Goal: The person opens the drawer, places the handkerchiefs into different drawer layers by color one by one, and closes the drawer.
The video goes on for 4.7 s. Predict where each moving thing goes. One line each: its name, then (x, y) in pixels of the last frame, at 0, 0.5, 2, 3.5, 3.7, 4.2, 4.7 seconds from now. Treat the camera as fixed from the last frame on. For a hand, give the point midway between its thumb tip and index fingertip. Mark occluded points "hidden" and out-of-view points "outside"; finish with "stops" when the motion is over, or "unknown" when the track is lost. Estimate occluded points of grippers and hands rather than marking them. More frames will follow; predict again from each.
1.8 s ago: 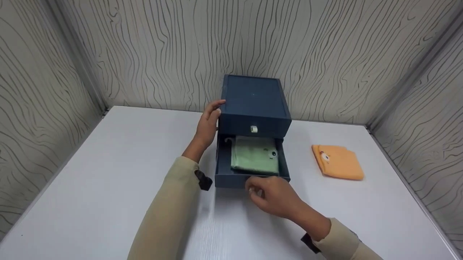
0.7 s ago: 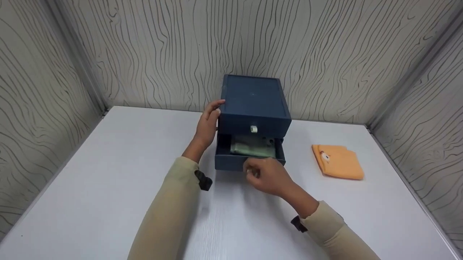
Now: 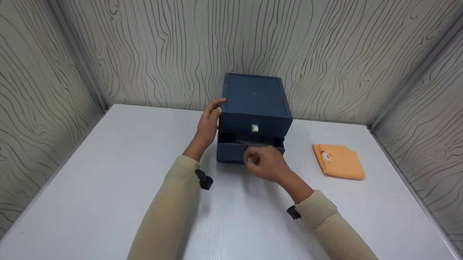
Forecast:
right hand: (253, 169) (253, 163) (252, 158) (248, 172) stops

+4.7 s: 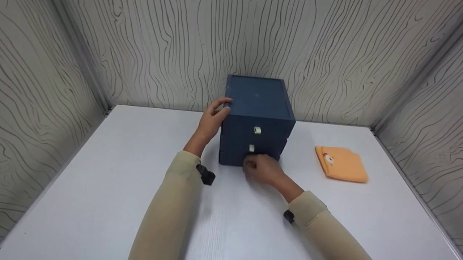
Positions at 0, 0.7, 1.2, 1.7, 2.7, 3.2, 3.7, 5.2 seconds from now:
dark blue drawer with white pull tab: (249, 160) (249, 161) (249, 162) (250, 165) (250, 172) (250, 174) (250, 175) (252, 181)
right hand: (251, 174) (251, 176) (252, 179) (252, 184) (254, 197) (254, 202) (254, 204) (255, 217)

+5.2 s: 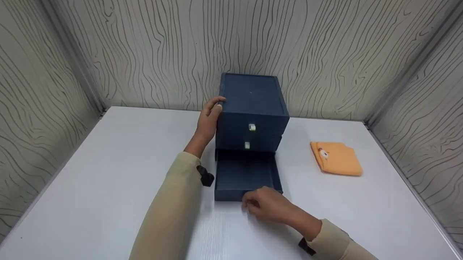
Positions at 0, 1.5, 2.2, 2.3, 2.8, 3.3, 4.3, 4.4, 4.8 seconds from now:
folded orange handkerchief: (336, 158) (336, 158) (336, 158) (336, 158) (335, 158) (335, 158) (324, 154) stops
right hand: (252, 213) (272, 187) (309, 156) (312, 154) (323, 156) (323, 160) (327, 153) (325, 154) (313, 162)

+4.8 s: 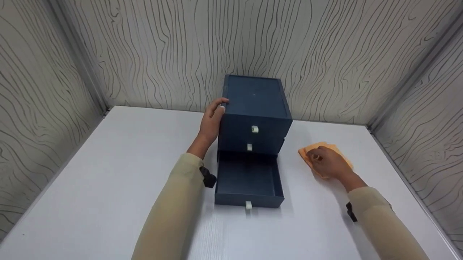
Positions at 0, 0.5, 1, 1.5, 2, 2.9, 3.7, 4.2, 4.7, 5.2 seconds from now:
folded orange handkerchief: (326, 159) (325, 159) (326, 159) (326, 159) (325, 158) (325, 158) (323, 162) (313, 163) (299, 157) (285, 156)
right hand: (315, 165) (318, 175) (320, 179) (318, 179) (322, 176) (336, 160) (341, 156) (330, 155) (318, 148) (302, 146)

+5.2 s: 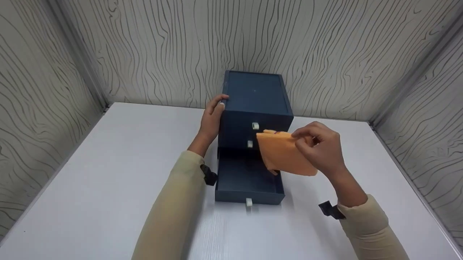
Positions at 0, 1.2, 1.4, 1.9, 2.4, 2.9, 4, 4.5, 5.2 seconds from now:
folded orange handkerchief: (286, 153) (252, 172) (249, 179) (248, 187) (251, 186) (250, 185) (250, 180) (251, 170) (247, 167)
right hand: (303, 144) (258, 171) (253, 178) (248, 193) (262, 198) (266, 190) (265, 178) (267, 171) (258, 171)

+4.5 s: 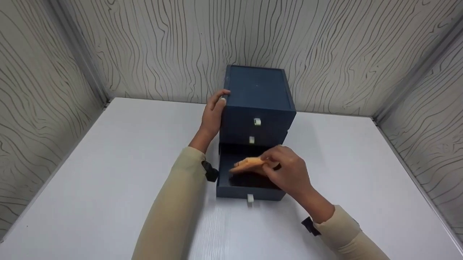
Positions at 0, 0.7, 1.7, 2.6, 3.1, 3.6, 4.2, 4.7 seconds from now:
right hand: (269, 168) (260, 167) (253, 174) (251, 179) (251, 178) (254, 185) (256, 198) (255, 213)

